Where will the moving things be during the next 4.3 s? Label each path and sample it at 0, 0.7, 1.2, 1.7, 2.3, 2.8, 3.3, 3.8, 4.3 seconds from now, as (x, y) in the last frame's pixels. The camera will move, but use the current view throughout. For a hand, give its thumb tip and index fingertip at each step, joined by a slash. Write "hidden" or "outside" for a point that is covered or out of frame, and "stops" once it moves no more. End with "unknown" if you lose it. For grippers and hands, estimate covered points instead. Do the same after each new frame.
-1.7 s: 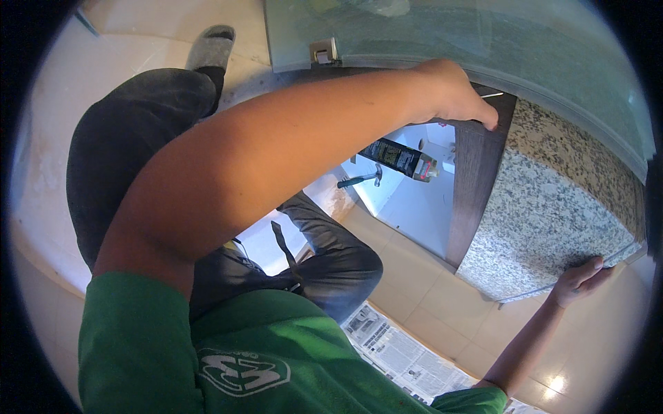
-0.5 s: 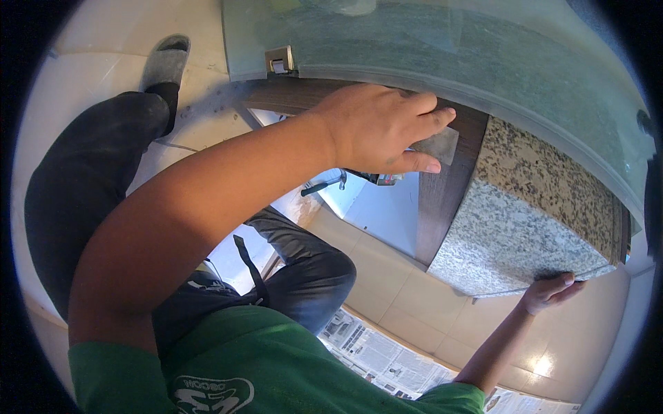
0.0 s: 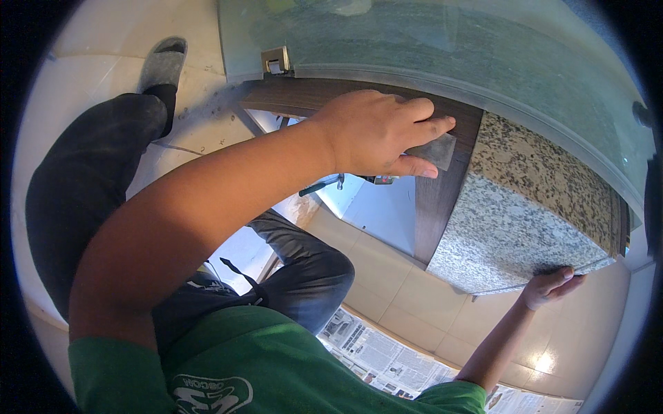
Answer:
small gray sandpaper piece: (435, 151) (445, 154) (437, 147) (445, 153) (450, 153) (437, 144) (422, 136) (431, 144) (449, 157)
left hand: (427, 178)/(446, 121) (438, 181)/(453, 124) (438, 177)/(451, 123) (443, 180)/(456, 124) (445, 180)/(456, 125) (437, 170)/(447, 119) (426, 165)/(432, 115) (427, 170)/(443, 117) (440, 180)/(455, 125)

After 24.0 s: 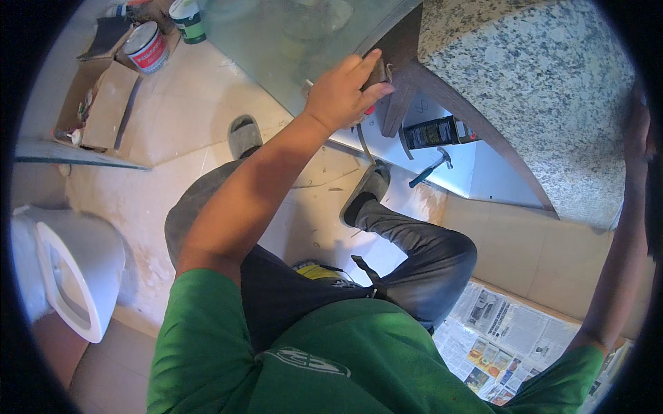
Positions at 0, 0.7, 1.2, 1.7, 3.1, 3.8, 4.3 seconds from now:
small gray sandpaper piece: (375, 76) (375, 66) (382, 52) (386, 55) (390, 58) (389, 55) (385, 50)
left hand: (389, 90)/(377, 53) (379, 68)/(377, 57) (400, 73)/(392, 73) (406, 79)/(393, 77) (408, 83)/(393, 79) (411, 80)/(395, 77) (402, 72)/(395, 75)

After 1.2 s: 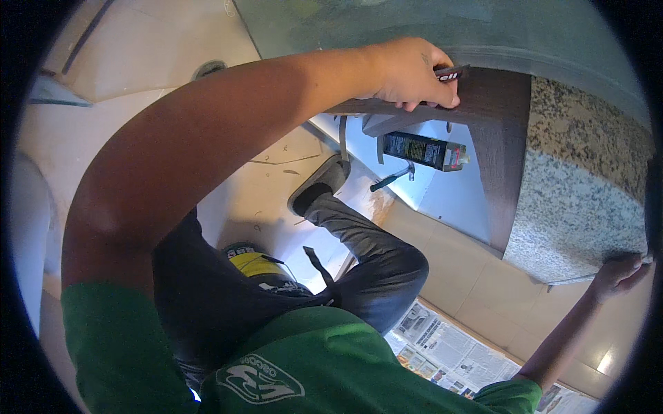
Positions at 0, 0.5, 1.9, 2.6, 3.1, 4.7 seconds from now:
small gray sandpaper piece: (449, 75) (453, 80) (455, 85) (455, 82) (454, 75) (347, 134)
left hand: (459, 108)/(445, 100) (465, 120)/(444, 105) (464, 125)/(443, 107) (468, 123)/(447, 107) (463, 110)/(448, 103) (361, 159)/(365, 140)

